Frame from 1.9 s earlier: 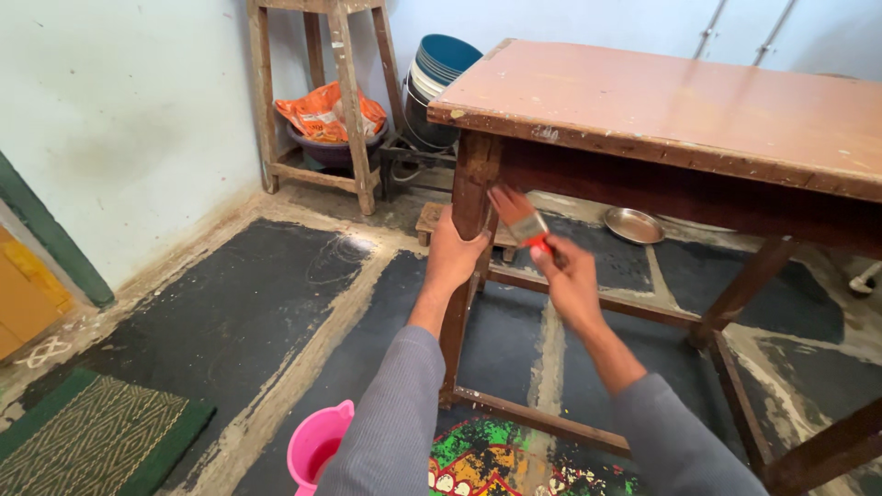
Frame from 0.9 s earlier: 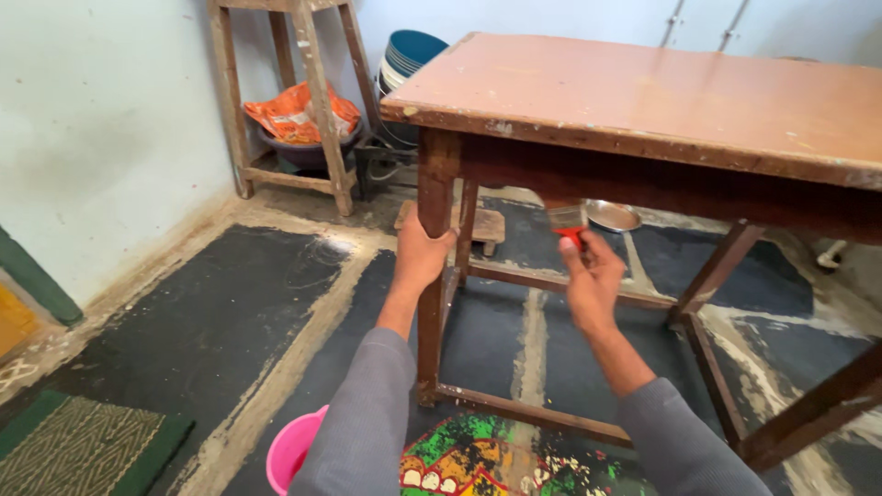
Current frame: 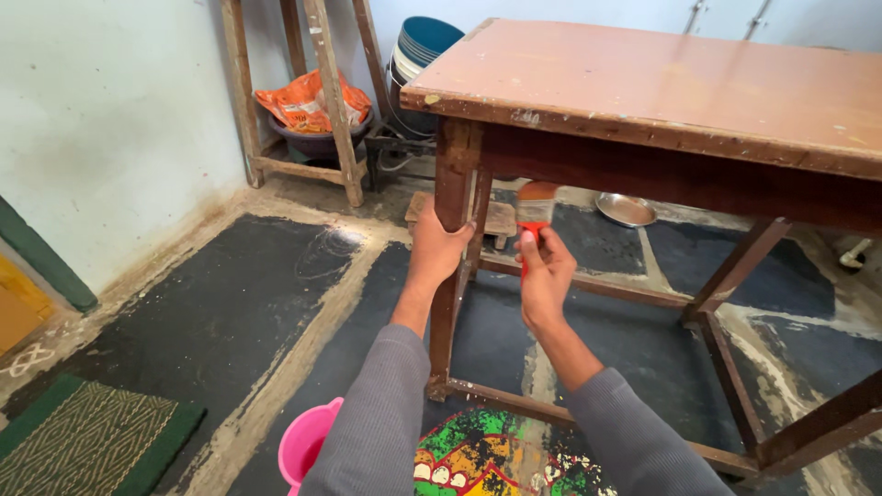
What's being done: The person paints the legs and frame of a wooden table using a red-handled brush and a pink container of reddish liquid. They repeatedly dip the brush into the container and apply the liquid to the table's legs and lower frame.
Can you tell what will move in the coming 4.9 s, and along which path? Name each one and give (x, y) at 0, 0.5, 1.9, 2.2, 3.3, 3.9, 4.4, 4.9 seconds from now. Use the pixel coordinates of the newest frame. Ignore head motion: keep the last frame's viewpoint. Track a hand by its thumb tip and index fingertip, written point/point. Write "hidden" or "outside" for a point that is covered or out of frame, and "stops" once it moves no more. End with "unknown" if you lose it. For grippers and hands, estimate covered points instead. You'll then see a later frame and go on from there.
red-handled paintbrush: (532, 226) (512, 230) (629, 255) (585, 234) (528, 233) (671, 251) (747, 304) (654, 248)
right hand: (526, 234)/(522, 225) (513, 242)/(517, 234) (620, 266)/(621, 254) (573, 247)/(569, 237) (528, 248)/(525, 238) (668, 267)/(661, 255) (738, 313)/(727, 300) (649, 257)/(639, 247)

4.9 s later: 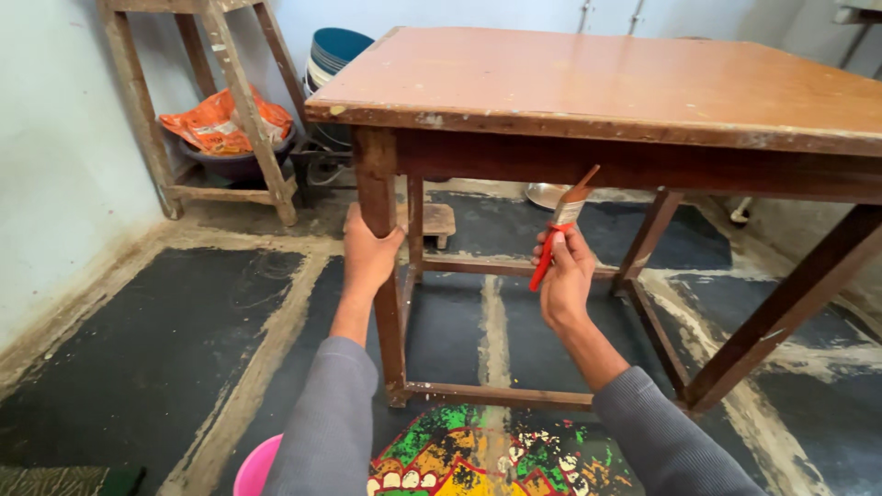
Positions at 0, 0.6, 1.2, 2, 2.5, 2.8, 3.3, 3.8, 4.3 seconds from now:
red-handled paintbrush: (562, 225) (451, 216) (439, 215) (644, 257) (610, 324) (569, 373) (454, 449) (353, 463) (301, 456)
left hand: (402, 223)/(380, 208) (399, 225)/(379, 204) (400, 227)/(377, 203) (402, 231)/(382, 212) (394, 275)/(358, 248) (482, 382)/(479, 363) (459, 456)/(464, 443) (345, 466)/(347, 456) (316, 469)/(318, 450)
right hand: (559, 233)/(549, 225) (448, 224)/(439, 219) (444, 226)/(439, 221) (641, 265)/(630, 258) (612, 352)/(607, 330) (573, 398)/(570, 377) (482, 485)/(472, 455) (381, 461)/(377, 446) (307, 451)/(312, 439)

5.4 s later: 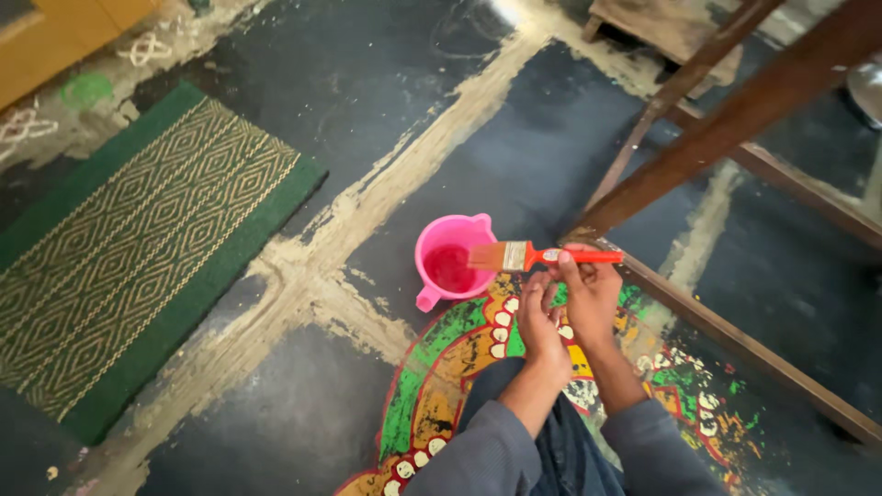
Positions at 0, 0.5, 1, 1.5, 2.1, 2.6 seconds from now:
red-handled paintbrush: (537, 256) (650, 339) (736, 459) (745, 467) (750, 480) (774, 477)
left hand: (535, 286)/(542, 272) (665, 366)/(668, 364) (745, 493)/(745, 490) (744, 493)/(731, 487) outside (746, 487)/(732, 464)
right hand: (562, 256)/(564, 247) (678, 379)/(678, 367) outside/(738, 482) outside/(728, 478) outside/(733, 490) (756, 494)/(785, 476)

